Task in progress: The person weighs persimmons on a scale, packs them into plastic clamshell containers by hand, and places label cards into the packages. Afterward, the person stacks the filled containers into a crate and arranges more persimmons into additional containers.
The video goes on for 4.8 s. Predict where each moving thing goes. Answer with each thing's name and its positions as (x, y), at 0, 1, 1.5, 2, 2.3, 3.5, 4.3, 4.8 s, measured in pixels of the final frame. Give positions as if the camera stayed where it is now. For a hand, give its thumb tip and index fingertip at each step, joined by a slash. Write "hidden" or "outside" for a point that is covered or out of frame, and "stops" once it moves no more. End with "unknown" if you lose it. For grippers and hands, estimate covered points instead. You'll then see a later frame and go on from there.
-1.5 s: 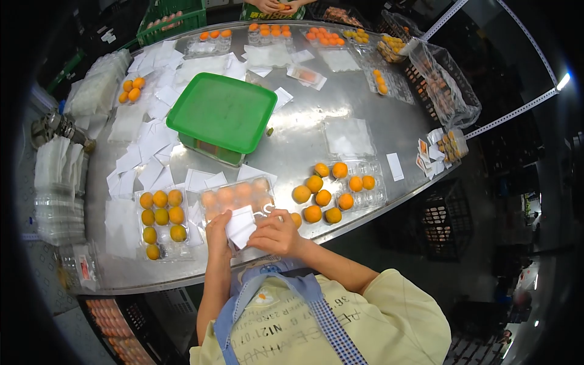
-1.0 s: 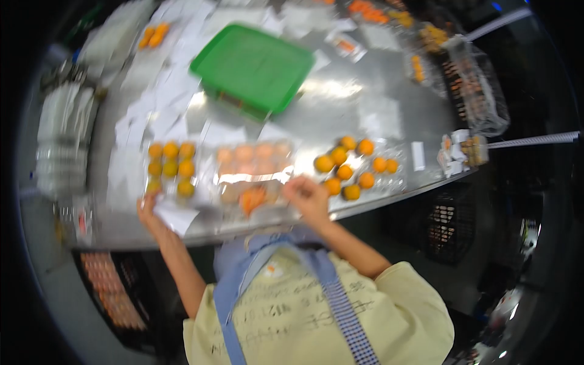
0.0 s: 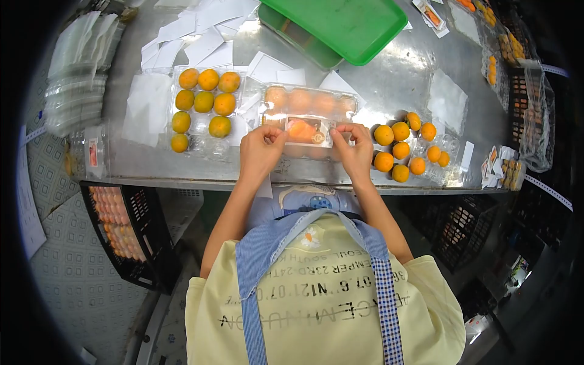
filled clear clamshell of persimmons: (308, 122) (308, 122) (311, 122) (320, 125) (308, 120) (248, 168) (163, 248) (123, 297)
persimmon picture label sticker: (308, 130) (309, 123) (308, 123) (319, 125) (304, 120) (252, 180) (162, 253) (125, 293)
white label backing paper: (265, 187) (271, 178) (280, 166) (443, 135) (472, 174) (472, 174) (472, 174) hidden
left hand: (284, 136)/(280, 137) (286, 125)/(280, 129) (276, 117)/(266, 97) (305, 129)/(291, 103) (283, 127)/(253, 112) (167, 217)/(189, 163) (165, 269)/(160, 256) (130, 302)/(128, 303)
right hand: (334, 134)/(337, 133) (331, 123)/(337, 122) (312, 145)/(311, 125) (452, 144)/(449, 142) (447, 145)/(455, 142) (282, 195)/(305, 152) (210, 221)/(207, 208) (162, 213)/(158, 210)

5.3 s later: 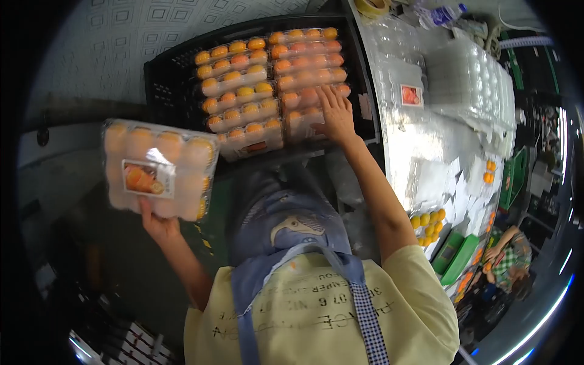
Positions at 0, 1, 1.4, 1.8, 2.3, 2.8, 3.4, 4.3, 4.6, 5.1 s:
filled clear clamshell of persimmons: (160, 170) (163, 220) (167, 225) (165, 218) (167, 219) (165, 222) (157, 225) (153, 219) stops
persimmon picture label sticker: (148, 179) (156, 234) (162, 238) (160, 232) (162, 232) (159, 234) (153, 235) (148, 229) stops
left hand: (141, 199)/(143, 182) (162, 252)/(159, 236) (167, 255)/(164, 240) (164, 248)/(161, 234) (165, 249)/(162, 234) (161, 251)/(159, 238) (154, 251)/(153, 238) (148, 246)/(147, 233) stops
right hand: (315, 124)/(320, 89) (313, 97)/(310, 68) (308, 77)/(307, 56) (300, 52)/(307, 29) (298, 48)/(303, 27) (247, 134)/(238, 100) (247, 139)/(240, 109) (235, 97)/(226, 70) (238, 98)/(229, 72) (234, 95)/(226, 71)

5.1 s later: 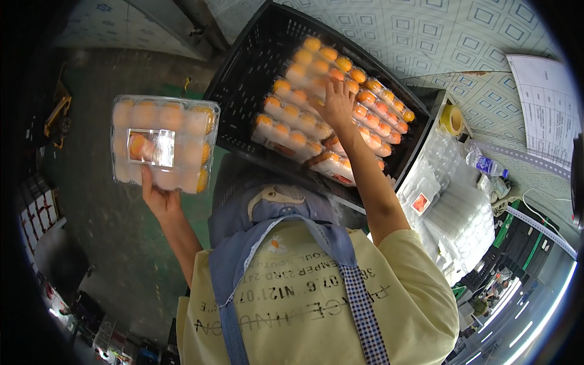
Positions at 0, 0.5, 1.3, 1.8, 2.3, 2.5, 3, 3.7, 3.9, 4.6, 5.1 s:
filled clear clamshell of persimmons: (164, 143) (166, 143) (167, 142) (168, 141) (172, 139) (172, 138) (187, 128) (205, 140) (218, 109) (289, 74) (264, 47)
persimmon picture label sticker: (151, 147) (152, 146) (153, 146) (154, 145) (158, 141) (159, 140) (172, 127) (194, 139) (232, 108) hidden hidden
right hand: (313, 101)/(326, 79) (293, 138)/(307, 111) (300, 121)/(314, 95) (314, 104)/(329, 82) (339, 75)/(350, 62) (346, 115)/(359, 95) (353, 155)/(365, 133) (373, 119)/(386, 104) (340, 114)/(347, 97) (292, 95)/(308, 76) (247, 96)/(275, 74)

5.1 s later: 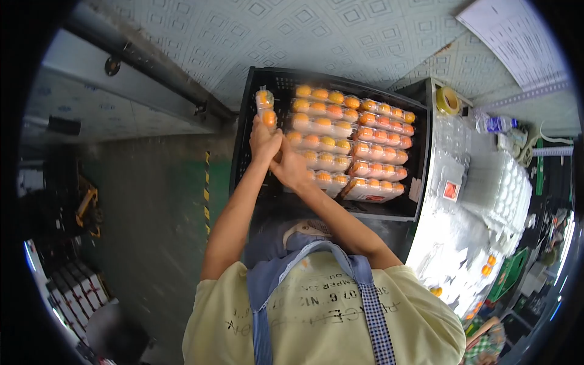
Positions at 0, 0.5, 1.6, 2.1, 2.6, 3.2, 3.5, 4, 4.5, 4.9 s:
filled clear clamshell of persimmons: (266, 111) (280, 119) hidden hidden hidden hidden hidden hidden hidden hidden
orange persimmon: hidden hidden (371, 355) (371, 355) (371, 355) (375, 363) outside outside stops
orange persimmon with green calyx: hidden hidden (380, 363) (380, 363) (380, 363) (380, 363) (380, 363) (381, 363) (386, 352) (387, 348)
left hand: (279, 129)/(263, 118) (283, 135)/(270, 119) (363, 230)/(367, 220) (399, 317)/(408, 315) (373, 356)/(381, 355) outside/(377, 364) outside outside (385, 360)/(390, 357) (388, 356)/(393, 352)
right hand: (267, 158)/(283, 132) (300, 179)/(303, 169) (362, 319)/(365, 314) (347, 347)/(349, 344) (357, 357)/(358, 355) outside outside outside outside outside

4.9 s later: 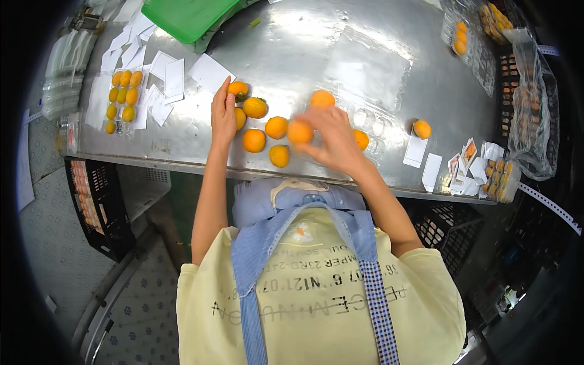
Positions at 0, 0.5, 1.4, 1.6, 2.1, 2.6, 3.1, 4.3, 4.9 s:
orange persimmon with green calyx: (238, 90) (224, 87) stops
orange persimmon: (300, 131) (277, 105) stops
orange persimmon: (322, 101) (320, 102) (428, 99) (557, 118) hidden hidden hidden hidden hidden
orange persimmon: (360, 141) (360, 141) (360, 141) (360, 141) (360, 141) (372, 143) (361, 148) (353, 144) (347, 141)
left hand: (231, 93)/(230, 79) (239, 111)/(232, 96) (320, 141)/(318, 122) (318, 141)/(315, 121) (313, 134)/(310, 116) (328, 134)/(328, 113) (364, 161)/(369, 130) (352, 137)/(360, 138) (341, 127)/(357, 147)
right hand: (302, 143)/(300, 121) (313, 113)/(316, 89) (450, 108)/(446, 96) (562, 135)/(552, 120) (400, 138)/(405, 120) (373, 159)/(384, 134) (369, 144)/(375, 130) (425, 155)/(430, 158) (361, 163)/(371, 132)

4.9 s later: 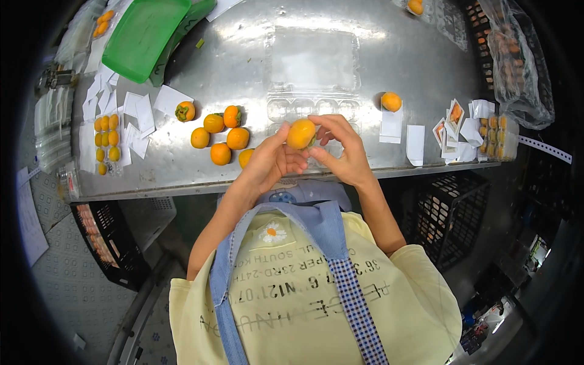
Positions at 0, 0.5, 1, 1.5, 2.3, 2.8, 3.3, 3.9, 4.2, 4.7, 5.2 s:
orange persimmon: (391, 101) (391, 101) (392, 102) (326, 130) (321, 136) (311, 123) (314, 128) (307, 107) (301, 109) stops
orange persimmon: (301, 133) (531, 62) hidden hidden hidden hidden hidden hidden hidden hidden hidden
left hand: (282, 122)/(309, 137) (306, 132)/(315, 134) (293, 135)/(300, 133) (326, 142)/(322, 114) (316, 146)/(314, 124) (299, 121)/(308, 111) (306, 130)/(307, 116) (262, 128)/(265, 120) unknown
right hand: (309, 153)/(312, 119) (540, 80)/(529, 62) (388, 110)/(401, 94) (333, 142)/(335, 116) (326, 131)/(327, 122) (313, 141)/(324, 113) (317, 141)/(323, 115) (314, 118)/(312, 95) (309, 119)/(308, 97) (305, 145)/(309, 124) (307, 145)/(309, 125)

